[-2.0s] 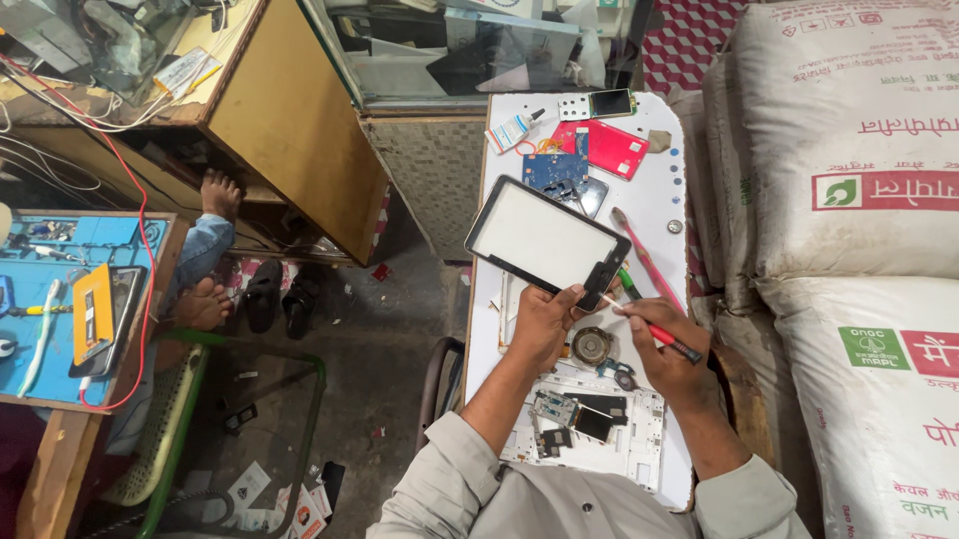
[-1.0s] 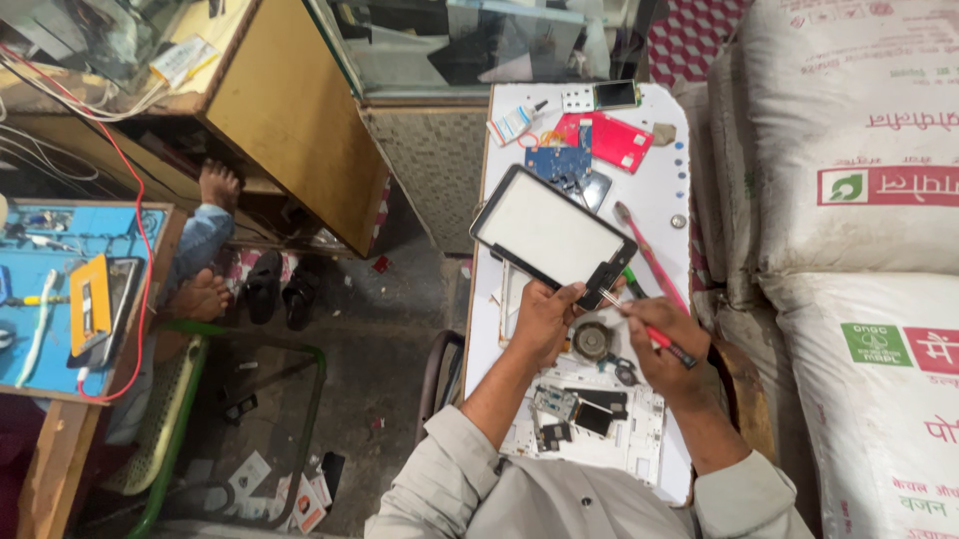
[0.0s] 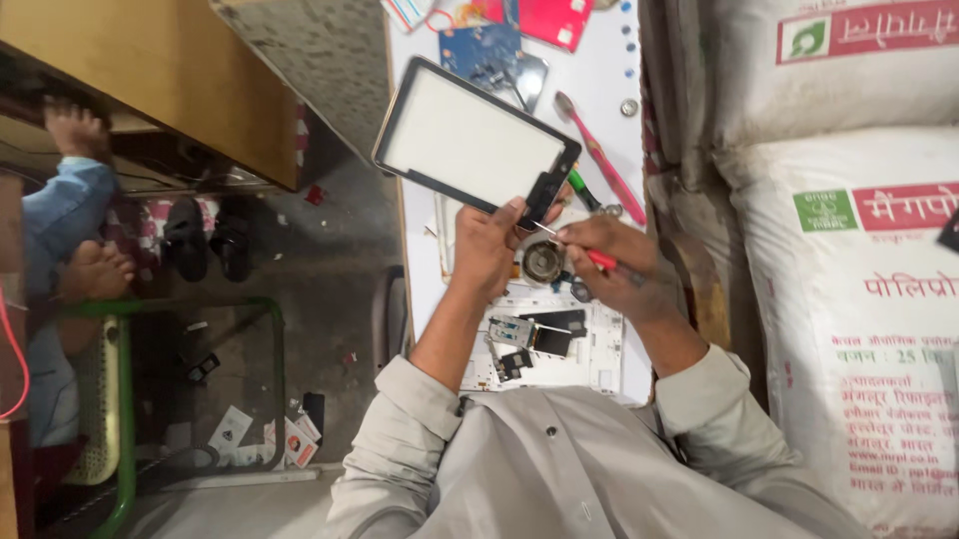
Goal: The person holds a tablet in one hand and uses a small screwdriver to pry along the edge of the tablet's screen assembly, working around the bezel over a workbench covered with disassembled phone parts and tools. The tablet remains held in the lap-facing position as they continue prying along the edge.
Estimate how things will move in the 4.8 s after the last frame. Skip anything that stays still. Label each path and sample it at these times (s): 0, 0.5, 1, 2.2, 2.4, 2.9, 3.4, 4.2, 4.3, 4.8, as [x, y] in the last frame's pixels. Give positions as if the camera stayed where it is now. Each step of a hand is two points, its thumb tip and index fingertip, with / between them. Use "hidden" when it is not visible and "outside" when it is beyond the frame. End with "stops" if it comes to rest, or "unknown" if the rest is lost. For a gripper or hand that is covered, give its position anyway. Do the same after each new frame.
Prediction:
small red and black screwdriver: [593, 255] [622, 248] [597, 254] [598, 239] [596, 235] [593, 233] [588, 234] [592, 242] [594, 239] [600, 237]
left hand: [523, 197]/[541, 188] [515, 196]/[537, 183] [520, 198]/[540, 187] [524, 182]/[542, 178] [524, 180]/[543, 174] [518, 177]/[540, 170] [515, 175]/[538, 168] [519, 180]/[539, 175] stops
right hand: [575, 247]/[567, 238] [595, 234]/[588, 225] [573, 243]/[567, 235] [573, 231]/[566, 226] [569, 228]/[563, 221] [567, 227]/[560, 210] [563, 227]/[558, 209] [565, 234]/[560, 222] [568, 230]/[563, 218] [570, 225]/[564, 213]

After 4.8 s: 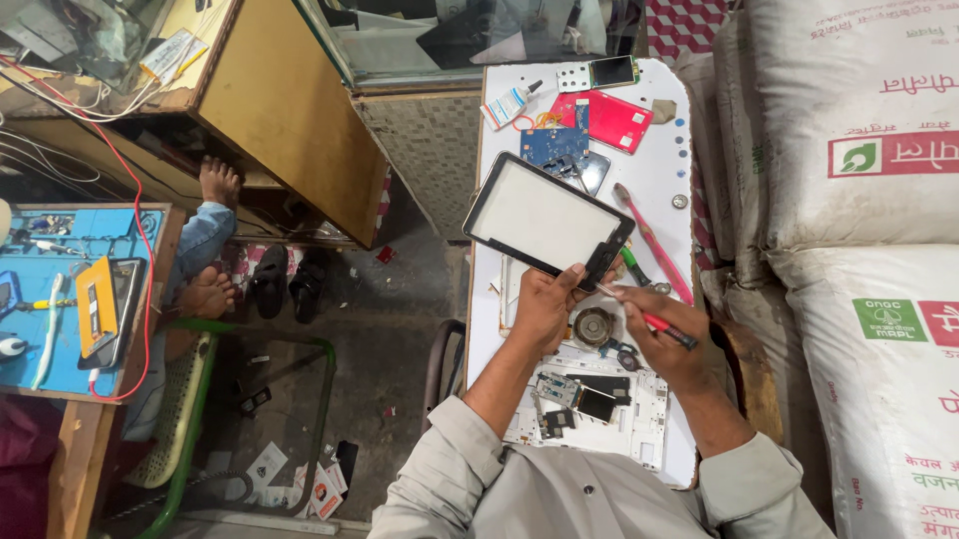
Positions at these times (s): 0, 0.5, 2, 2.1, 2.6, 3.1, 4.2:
left hand: [580, 264]/[599, 262] [578, 281]/[591, 280] stops
right hand: [624, 305]/[619, 293] [633, 315]/[628, 304] [624, 320]/[618, 315] [623, 320]/[618, 313] [631, 309]/[626, 302] [627, 310]/[621, 301] [625, 314]/[615, 302]

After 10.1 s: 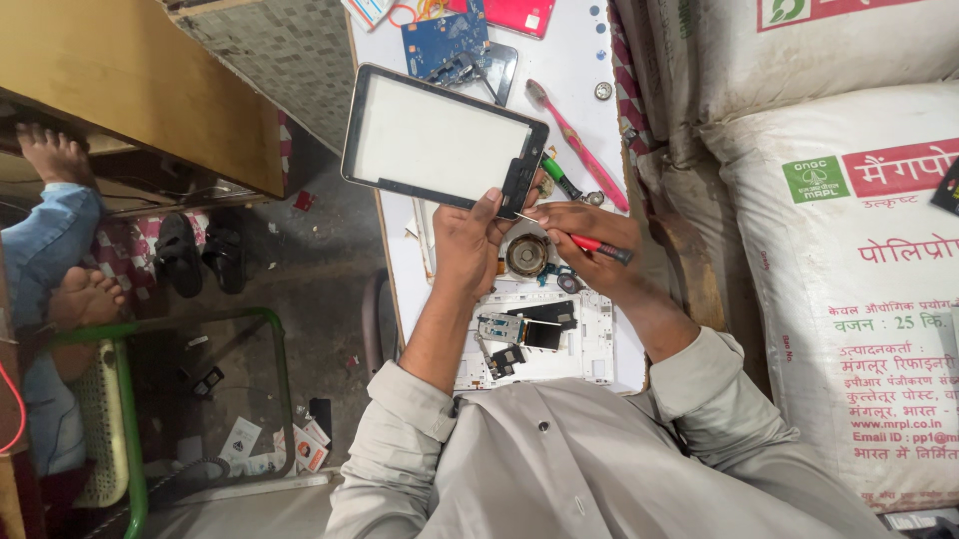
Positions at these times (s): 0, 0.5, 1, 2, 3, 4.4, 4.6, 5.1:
black-framed tablet screen assembly: [444, 141] [442, 143] [444, 142] [438, 148] [422, 150] [424, 148] [426, 148] [432, 146]
small red and black screwdriver: [577, 238] [575, 234] [581, 225] [608, 215] [600, 220] [595, 223] [596, 224] [603, 218]
left hand: [495, 187]/[519, 177] [495, 187]/[517, 180] [494, 189]/[505, 184] [480, 182]/[505, 165] [471, 181]/[496, 171] [474, 181]/[497, 169] [475, 182]/[497, 169] [478, 184]/[507, 174]
right hand: [551, 229]/[546, 221] [552, 226]/[545, 214] [558, 218]/[548, 202] [580, 220]/[580, 202] [568, 215]/[568, 209] [559, 217]/[566, 207] [561, 218]/[570, 210] [570, 211]/[572, 207]

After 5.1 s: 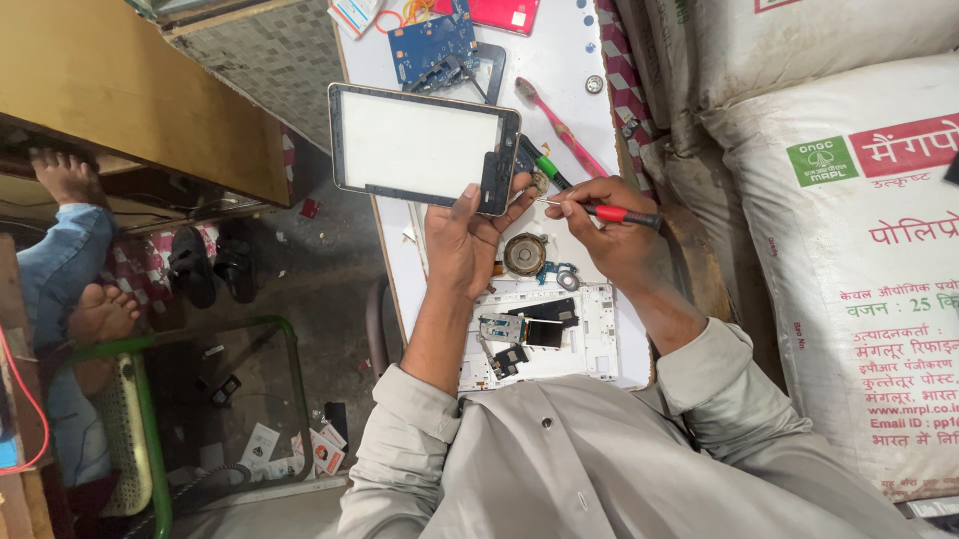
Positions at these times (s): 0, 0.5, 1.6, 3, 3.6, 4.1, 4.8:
small red and black screwdriver: [601, 211] [609, 195] [598, 219] [755, 161] [764, 161] stops
left hand: [472, 183]/[501, 172] [474, 182]/[503, 172] [472, 182]/[497, 171] [472, 189]/[490, 174] [465, 193]/[483, 178] [464, 195]/[479, 178] [468, 196]/[487, 180]
right hand: [567, 205]/[569, 201] [582, 190]/[578, 191] [563, 208]/[569, 203] [772, 139]/[744, 79] [776, 128]/[737, 96] [739, 125]/[736, 109] [754, 118]/[758, 109]

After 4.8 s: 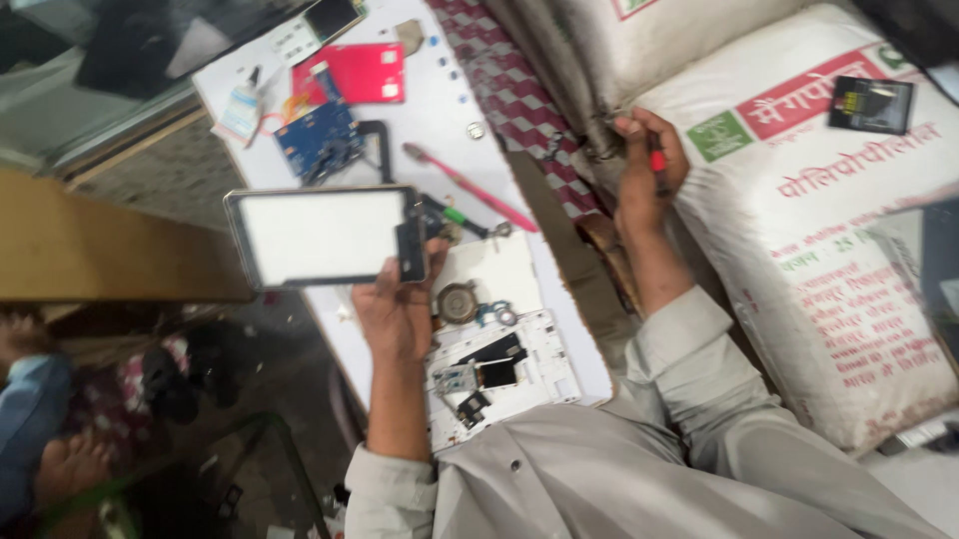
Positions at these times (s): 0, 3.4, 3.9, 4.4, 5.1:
black-framed tablet screen assembly: [325, 237] [382, 216] [392, 211] [394, 211] [386, 216]
small red and black screwdriver: [655, 154] hidden hidden [592, 396] [521, 526]
left hand: [388, 261]/[405, 240] [422, 273]/[437, 264] [426, 266]/[438, 253] [427, 266]/[438, 255] [427, 275]/[444, 265]

